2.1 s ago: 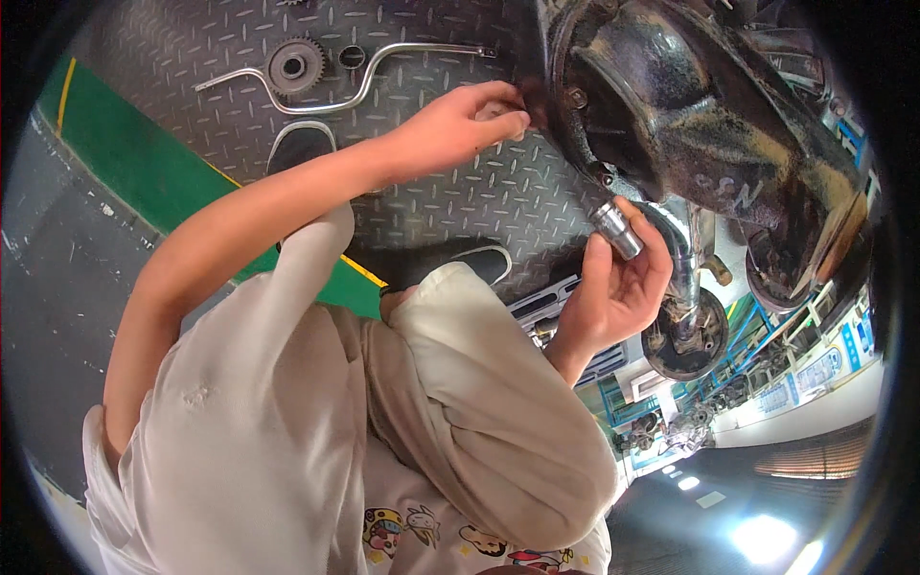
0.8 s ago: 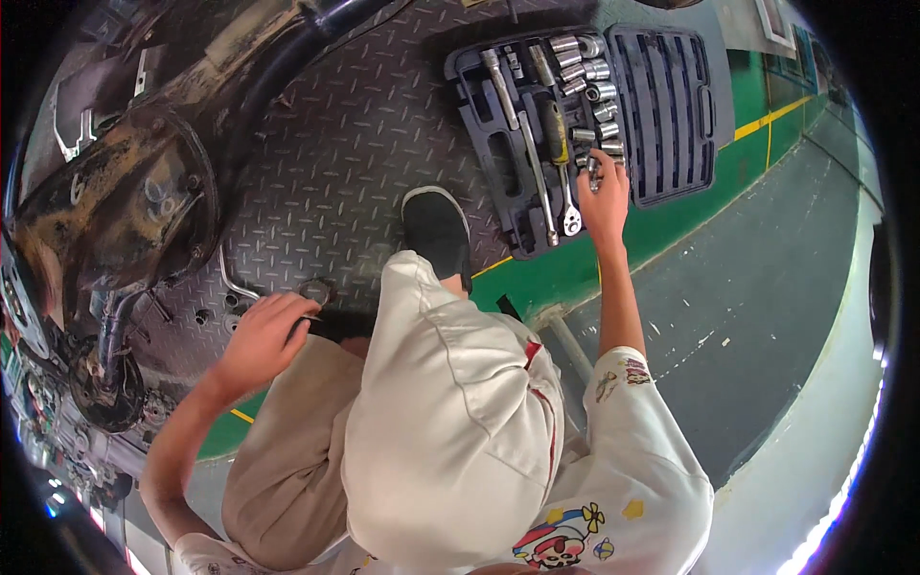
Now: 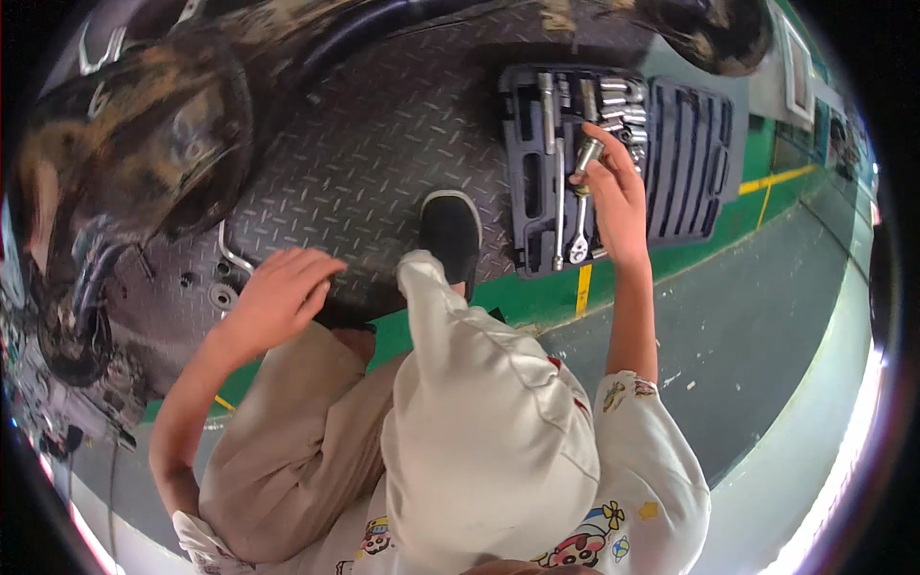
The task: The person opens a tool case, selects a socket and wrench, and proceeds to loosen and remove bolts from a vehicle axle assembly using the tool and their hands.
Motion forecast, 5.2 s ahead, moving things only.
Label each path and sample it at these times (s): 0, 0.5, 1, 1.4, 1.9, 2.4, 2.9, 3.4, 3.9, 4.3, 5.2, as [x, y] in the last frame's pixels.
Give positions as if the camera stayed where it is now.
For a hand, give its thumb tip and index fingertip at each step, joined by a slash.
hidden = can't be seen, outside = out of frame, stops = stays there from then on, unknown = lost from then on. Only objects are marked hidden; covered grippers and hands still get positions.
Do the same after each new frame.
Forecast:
smooth chrome socket: [588, 155] [379, 137] [272, 159] [270, 149] [271, 152] [374, 159] [614, 179] stops
left hand: [327, 287]/[340, 269] [345, 281]/[354, 256] [379, 284]/[382, 265] [386, 280]/[391, 264] [384, 285]/[390, 270] [368, 283]/[380, 261] [345, 282]/[359, 265] [342, 274]/[355, 258] [345, 268]/[358, 252] stops
right hand: [596, 168]/[589, 131] [360, 152]/[349, 105] [255, 196]/[230, 170] [246, 189]/[216, 174] [238, 200]/[230, 174] [359, 189]/[356, 147] [576, 228]/[585, 217] [608, 216]/[618, 208] [612, 208]/[622, 192] [613, 214]/[620, 198] [607, 207]/[620, 191]

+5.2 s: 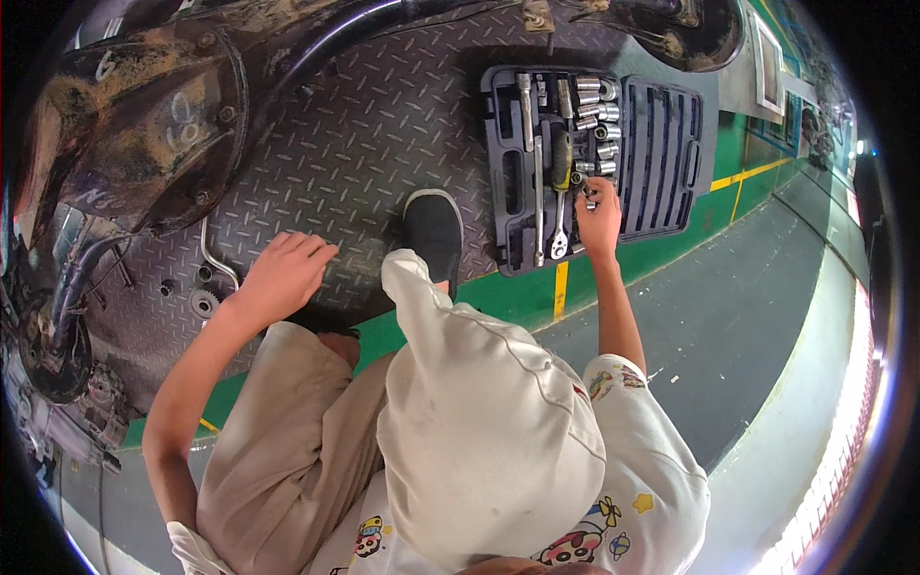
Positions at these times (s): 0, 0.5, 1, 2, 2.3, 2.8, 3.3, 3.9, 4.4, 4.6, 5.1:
chrome hex socket: hidden hidden [588, 123] [468, 118] [341, 164] [267, 198] [225, 182] [210, 189] [212, 183] [213, 180] [243, 272]
left hand: [318, 271]/[332, 251] [317, 270]/[332, 249] [318, 272]/[333, 250] [325, 267]/[336, 249] [327, 269]/[332, 256] [322, 269]/[325, 259] [322, 265]/[325, 255] [330, 258]/[330, 250] [326, 263]/[328, 254] [312, 274]/[315, 261] [221, 267]/[204, 256]
right hand: [579, 198]/[591, 181] [589, 182]/[584, 162] [594, 136]/[600, 110] [459, 131]/[461, 98] [371, 137]/[309, 152] [272, 224]/[258, 172] [244, 188]/[217, 173] [229, 188]/[189, 180] [226, 183]/[189, 177] [225, 186]/[197, 174] [253, 281]/[223, 236]

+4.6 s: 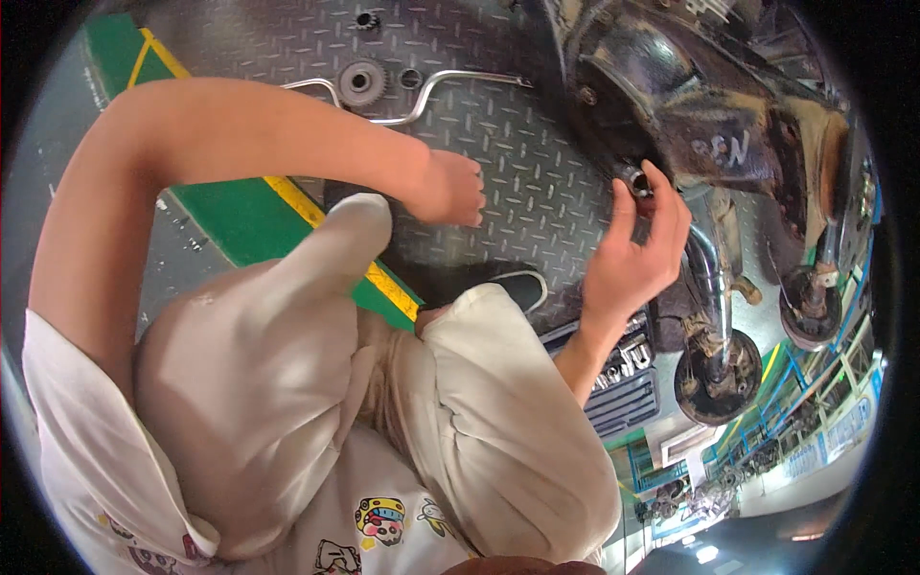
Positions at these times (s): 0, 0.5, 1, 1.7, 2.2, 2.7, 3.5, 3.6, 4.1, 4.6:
chrome hex socket: [637, 181] [551, 215] [537, 204] [511, 194] [510, 192] [497, 250] [545, 284] [545, 288] [602, 295] [558, 286]
chrome crank speed handle: [407, 118] [407, 118] [394, 125] [350, 102] [339, 101] [290, 134] [326, 155] [335, 159] [328, 127] [332, 145]
left hand: [445, 211]/[456, 207] [421, 97]/[433, 74] [481, 100]/[499, 84] [468, 180]/[492, 168] [473, 188]/[486, 176] [463, 250]/[453, 222] [510, 290]/[499, 253] [513, 294]/[502, 259] [518, 259]/[501, 217] [525, 290]/[506, 249]
right hand: [625, 188]/[648, 169] [549, 232]/[586, 189] [529, 216]/[541, 184] [507, 206]/[522, 185] [502, 202]/[513, 182] [481, 267]/[498, 242] [571, 259]/[557, 252] [580, 264]/[568, 254] [625, 282]/[629, 266] [576, 274]/[580, 259]

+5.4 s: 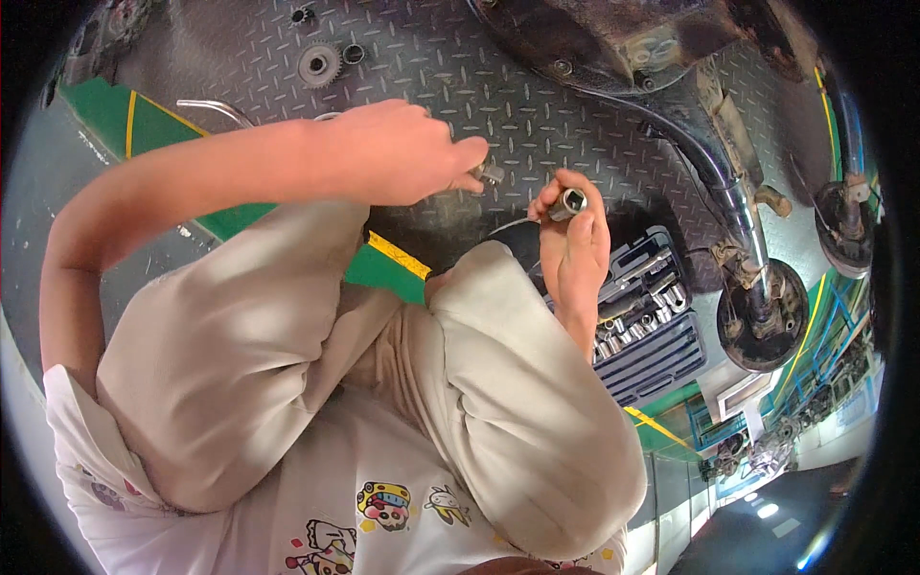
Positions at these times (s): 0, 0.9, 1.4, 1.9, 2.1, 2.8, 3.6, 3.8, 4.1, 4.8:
chrome hex socket: [568, 204] [567, 181] [563, 178] [523, 175] [525, 175] [541, 184] [541, 211] [547, 220] [617, 288] [685, 367]
chrome crank speed handle: [247, 124] [280, 121] [285, 111] [287, 111] [286, 106] [291, 101] [259, 94] [269, 99] [343, 140] [607, 218]
left hand: [466, 198]/[448, 159] [485, 205]/[474, 163] [487, 192]/[474, 152] [483, 190]/[471, 149] [480, 185]/[469, 146] [487, 183]/[483, 149] [483, 201]/[478, 176] [489, 217]/[479, 192] [559, 275]/[551, 250] [651, 373]/[658, 342]
right hand: [588, 209]/[555, 173] [591, 180]/[569, 150] [587, 174]/[569, 140] [510, 193]/[531, 163] [510, 191]/[533, 158] [514, 196]/[542, 169] [513, 221]/[535, 191] [555, 205]/[542, 188] [659, 247]/[617, 259] [709, 344]/[705, 346]

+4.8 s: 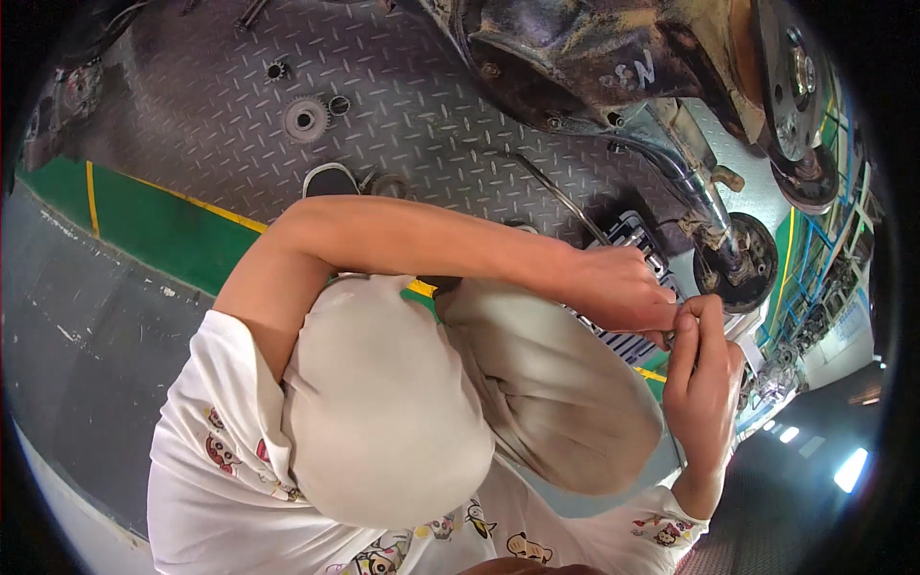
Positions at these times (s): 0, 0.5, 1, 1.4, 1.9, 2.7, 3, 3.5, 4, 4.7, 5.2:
chrome hex socket: [671, 338] [693, 337] [693, 326] [702, 314] [669, 264] [411, 87] [419, 112] [419, 151] [381, 113] [418, 150] [423, 155]
chrome crank speed handle: [592, 230] [610, 227] [617, 229] [603, 210] [641, 264] [563, 235] [534, 239] [531, 256] [544, 251] [536, 246] [528, 248]
left hand: [647, 343]/[648, 320] [661, 339]/[660, 311] [662, 334]/[660, 305] [664, 333]/[704, 277] [664, 308]/[658, 254] [392, 84]/[437, 51] [418, 127]/[437, 94] [428, 158]/[430, 138] [374, 82]/[388, 108] [423, 113]/[421, 145] [430, 122]/[428, 150]
right hand: [686, 319]/[684, 321] [722, 297]/[704, 300] [719, 286]/[690, 273] [773, 264]/[750, 203] [652, 266]/[697, 197] [535, 227]/[544, 207] [524, 246]/[523, 220] [515, 262]/[504, 246] [532, 256]/[531, 227] [526, 247]/[526, 233] [520, 251]/[518, 248]

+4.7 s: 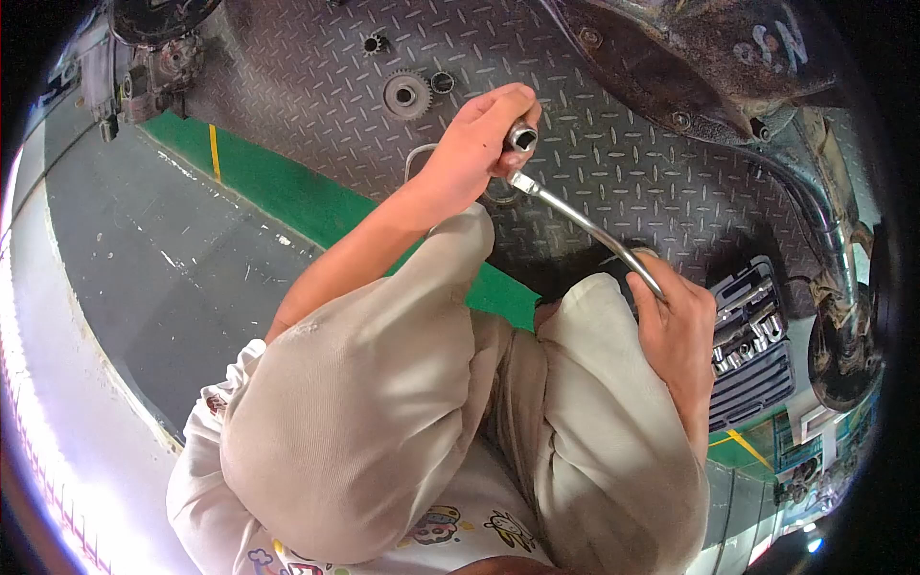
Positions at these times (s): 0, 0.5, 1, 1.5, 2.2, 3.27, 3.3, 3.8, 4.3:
chrome hex socket: [520, 138] [527, 145] [518, 140] [520, 168] [524, 191] [502, 259] [502, 262] [511, 269] [545, 233]
chrome crank speed handle: [650, 280] [641, 280] [638, 288] [629, 323] [627, 331] [595, 342] [594, 341] [589, 345] [633, 321]
left hand: [527, 95]/[525, 132] [536, 106]/[534, 140] [546, 115]/[536, 149] [545, 134]/[538, 175] [545, 155]/[536, 189] [518, 243]/[547, 256] [518, 243]/[545, 257] [524, 256]/[545, 271] [575, 220]/[579, 222]
right hand: [638, 278]/[642, 261] [630, 282]/[630, 276] [640, 288]/[631, 305] [630, 323]/[617, 340] [628, 340]/[617, 337] [570, 344]/[597, 334] [570, 345]/[597, 335] [566, 346]/[593, 338] [614, 320]/[648, 323]

